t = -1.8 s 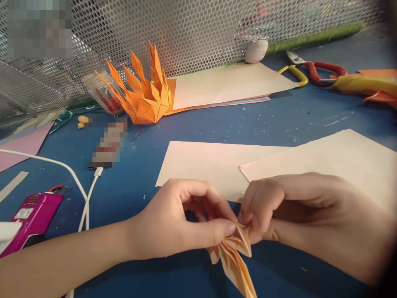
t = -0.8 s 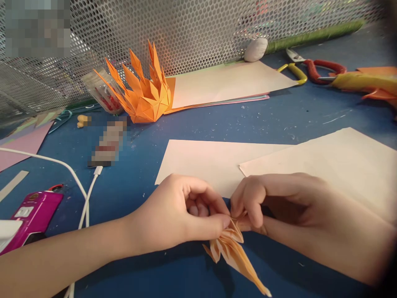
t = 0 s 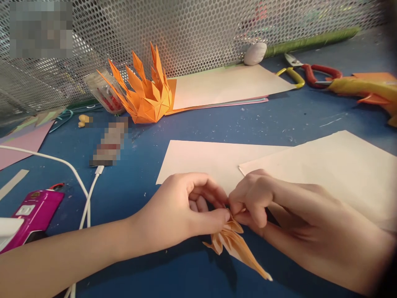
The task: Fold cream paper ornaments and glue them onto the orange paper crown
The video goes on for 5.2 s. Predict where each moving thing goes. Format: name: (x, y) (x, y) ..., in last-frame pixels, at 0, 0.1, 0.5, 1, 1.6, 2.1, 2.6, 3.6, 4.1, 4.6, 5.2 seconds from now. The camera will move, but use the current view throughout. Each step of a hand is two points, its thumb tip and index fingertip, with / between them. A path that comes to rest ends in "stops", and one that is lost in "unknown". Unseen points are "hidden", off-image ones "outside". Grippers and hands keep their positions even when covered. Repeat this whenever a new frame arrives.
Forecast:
folded cream paper ornament: (231, 236) (231, 235) (228, 227) (223, 202) (221, 196) (227, 218) (224, 237) (216, 175) (219, 170) (218, 167) (216, 169)
orange paper crown: (146, 98) (146, 98) (146, 98) (146, 98) (146, 98) (146, 98) (139, 98) (222, 115) stops
yellow hot glue gun: (367, 89) (367, 89) (367, 89) (367, 89) (367, 89) (367, 89) (367, 89) outside outside (367, 155) (334, 181)
left hand: (233, 220)/(227, 210) (233, 219)/(223, 209) (236, 206)/(221, 204) (228, 183)/(220, 201) (231, 174)/(214, 180) (245, 191)/(219, 196) (255, 221)/(218, 207) (223, 168)/(198, 178) (209, 171)/(199, 177) (201, 175)/(199, 184) (200, 177)/(194, 192)
right hand: (245, 213)/(260, 228) (244, 214)/(259, 224) (241, 202)/(253, 213) (231, 185)/(228, 193) (235, 172)/(224, 183) (175, 119)/(176, 110) (140, 110)/(142, 103) (366, 86)/(382, 77) (392, 80)/(392, 80) (320, 185)/(376, 208) (311, 204)/(355, 233)

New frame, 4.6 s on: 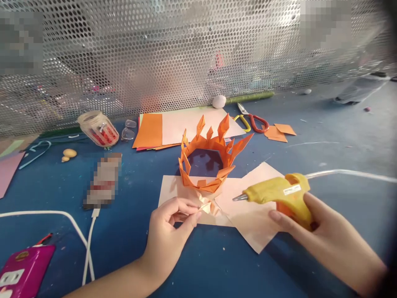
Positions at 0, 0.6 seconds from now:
yellow hot glue gun: (282, 194) (275, 209)
left hand: (198, 213)/(199, 222) (198, 215)/(197, 231)
right hand: (267, 209)/(295, 220) (266, 221)/(288, 238)

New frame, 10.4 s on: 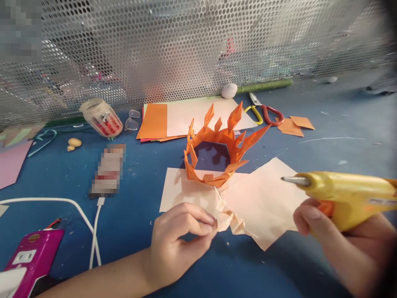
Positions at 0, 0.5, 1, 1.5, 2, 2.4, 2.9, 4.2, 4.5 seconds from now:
folded cream paper ornament: (226, 217) (223, 218) (234, 230) (240, 245) (296, 253) (328, 256) (374, 258) (280, 176) (277, 176)
orange paper crown: (214, 157) (214, 157) (214, 157) (214, 157) (214, 157) (218, 157) (215, 148) (219, 157) (219, 158)
left hand: (213, 225)/(211, 245) (209, 223)/(198, 236) (222, 230)/(211, 243) (237, 259)/(219, 268) (225, 202)/(221, 173) (249, 195)/(242, 174) (248, 136)/(242, 139) (243, 176)/(249, 163) (246, 179)/(251, 163)

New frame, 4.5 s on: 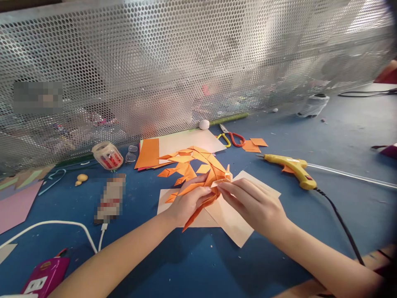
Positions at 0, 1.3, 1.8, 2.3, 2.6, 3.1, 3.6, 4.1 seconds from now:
orange paper crown: (197, 176) (203, 177) (202, 178) (210, 164) (209, 165) (209, 168) (205, 175) (205, 173)
left hand: (211, 187)/(214, 176) (217, 180)/(214, 178) (220, 188)/(213, 180) (226, 185)/(222, 184) (221, 184)/(216, 192) (218, 192)/(220, 195) (219, 182)/(216, 190) (224, 185)/(218, 186)
right hand: (225, 188)/(219, 189) (220, 180)/(218, 186) (219, 180)/(221, 188) (227, 178)/(234, 185) (223, 184)/(232, 189) (223, 187)/(235, 193) (223, 179)/(224, 189) (221, 179)/(223, 189)

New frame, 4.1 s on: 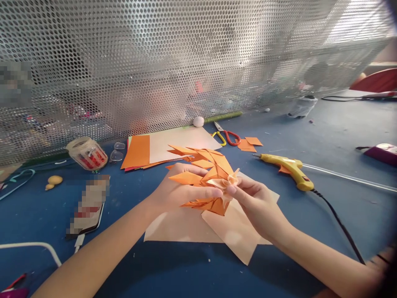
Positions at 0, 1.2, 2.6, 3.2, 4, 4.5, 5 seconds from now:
folded cream paper ornament: (226, 185) (237, 188) (232, 186) (244, 171) (233, 179) (201, 169) (175, 158)
orange paper crown: (202, 175) (214, 160) (202, 192) (210, 161) (212, 152) (197, 149) (181, 146)
left hand: (227, 192)/(219, 192) (226, 197)/(222, 191) (173, 133)/(186, 139) (158, 130)/(151, 118) (213, 179)/(207, 168) (178, 153)/(178, 145) (152, 145)/(156, 146)
right hand: (223, 184)/(223, 194) (235, 190)/(230, 193) (233, 183)/(220, 192) (250, 164)/(234, 166) (237, 166)/(222, 165) (219, 181)/(206, 178) (210, 194)/(204, 181)

